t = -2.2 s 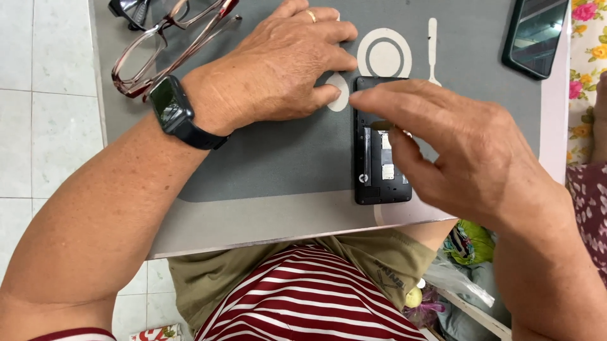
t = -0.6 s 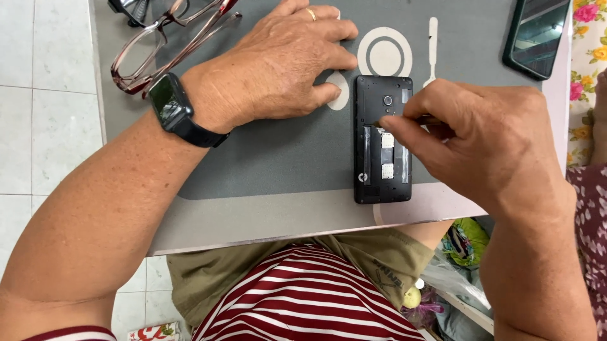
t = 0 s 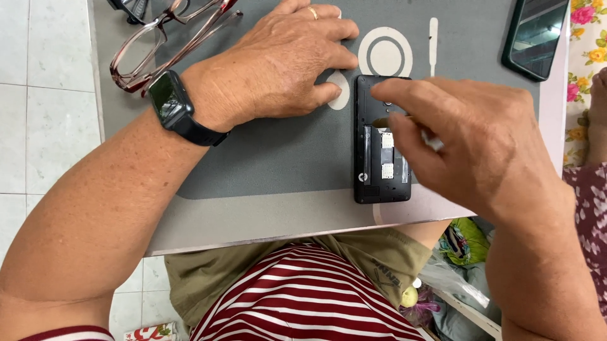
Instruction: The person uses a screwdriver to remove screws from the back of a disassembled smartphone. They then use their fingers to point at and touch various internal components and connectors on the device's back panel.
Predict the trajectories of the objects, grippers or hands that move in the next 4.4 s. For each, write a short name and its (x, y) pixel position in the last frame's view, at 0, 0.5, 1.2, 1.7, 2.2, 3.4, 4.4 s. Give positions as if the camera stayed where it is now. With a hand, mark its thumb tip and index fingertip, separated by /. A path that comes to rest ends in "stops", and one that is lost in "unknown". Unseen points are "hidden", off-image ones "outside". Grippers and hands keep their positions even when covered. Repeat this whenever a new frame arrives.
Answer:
small brass-coloured screwdriver: (385, 122) (410, 118) (388, 123) (385, 127) (403, 122) stops
right hand: (404, 107)/(382, 95) (399, 103)/(388, 87) (410, 122)/(368, 105) (398, 127)/(362, 112) (395, 120)/(373, 100) (393, 116)/(367, 99) (395, 121)/(369, 101)

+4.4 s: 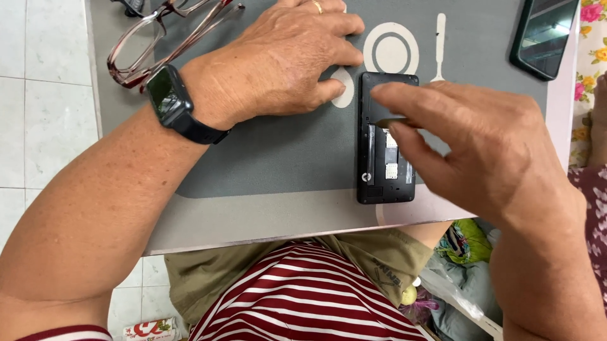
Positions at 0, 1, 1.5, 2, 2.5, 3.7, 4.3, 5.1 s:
small brass-coloured screwdriver: (406, 122) (413, 118) (411, 119) (418, 121) (422, 119) (418, 118) (408, 124) (411, 119)
left hand: (337, 84)/(345, 75) (336, 84)/(344, 75) (337, 83)/(337, 77) (337, 84)/(344, 75) (336, 84)/(337, 76) (337, 85)/(335, 78) (339, 105)/(357, 77) (333, 107)/(334, 75)
right hand: (402, 120)/(375, 99) (403, 111)/(389, 92) (411, 114)/(389, 78) (416, 119)/(403, 80) (399, 105)/(400, 86) (407, 110)/(397, 79) (408, 123)/(375, 97) (403, 112)/(377, 90)

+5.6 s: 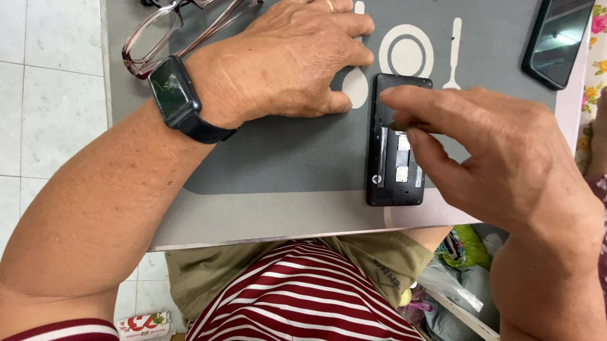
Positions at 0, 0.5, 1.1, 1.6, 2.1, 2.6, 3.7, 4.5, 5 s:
small brass-coloured screwdriver: (419, 126) (431, 122) (410, 129) (426, 127) (425, 127) (431, 124) (440, 116) (434, 116) (405, 127)
left hand: (345, 101)/(343, 76) (344, 99)/(344, 75) (345, 99)/(344, 76) (344, 100)/(347, 75) (342, 99)/(342, 76) (343, 99)/(348, 71) (343, 101)/(349, 75) (342, 106)/(362, 67) (342, 102)/(342, 77)
right hand: (420, 122)/(393, 101) (409, 111)/(402, 87) (422, 132)/(385, 105) (407, 120)/(395, 100) (416, 116)/(398, 95) (410, 115)/(403, 84) (413, 116)/(404, 76) (426, 111)/(440, 125) (426, 106)/(399, 116)

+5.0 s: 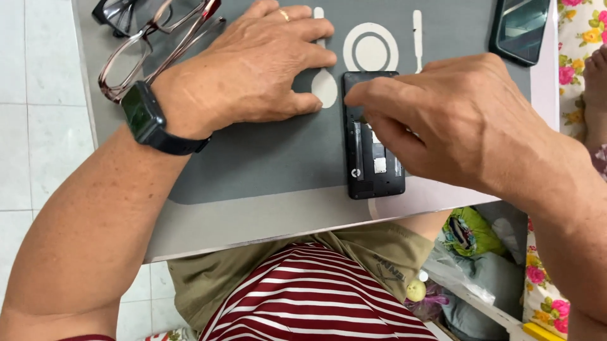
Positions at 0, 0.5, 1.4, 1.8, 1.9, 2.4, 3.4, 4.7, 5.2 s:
left hand: (315, 103)/(312, 79) (316, 103)/(325, 69) (317, 102)/(321, 72) (316, 101)/(322, 71) (316, 102)/(327, 68) (317, 102)/(318, 74) stops
right hand: (384, 97)/(360, 109) (386, 98)/(356, 91) (381, 96)/(354, 94) (382, 102)/(357, 96) (389, 99)/(352, 93) (378, 118)/(341, 105) (375, 114)/(355, 104) (373, 113)/(356, 95) (380, 111)/(353, 94)

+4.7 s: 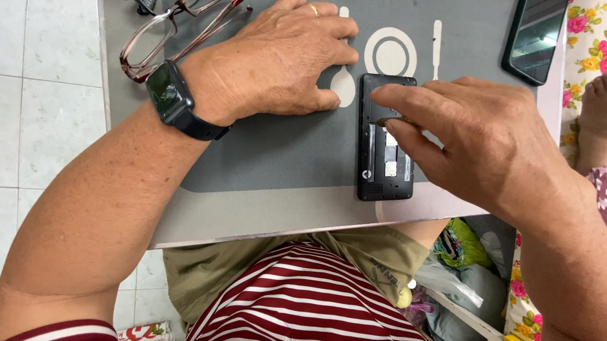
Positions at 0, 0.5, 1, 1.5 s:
small brass-coloured screwdriver: (402, 121) (403, 121) (404, 121) (430, 108)
right hand: (395, 116)/(381, 96) (402, 114)/(378, 94) (400, 116)/(382, 94) (421, 99)/(414, 68)

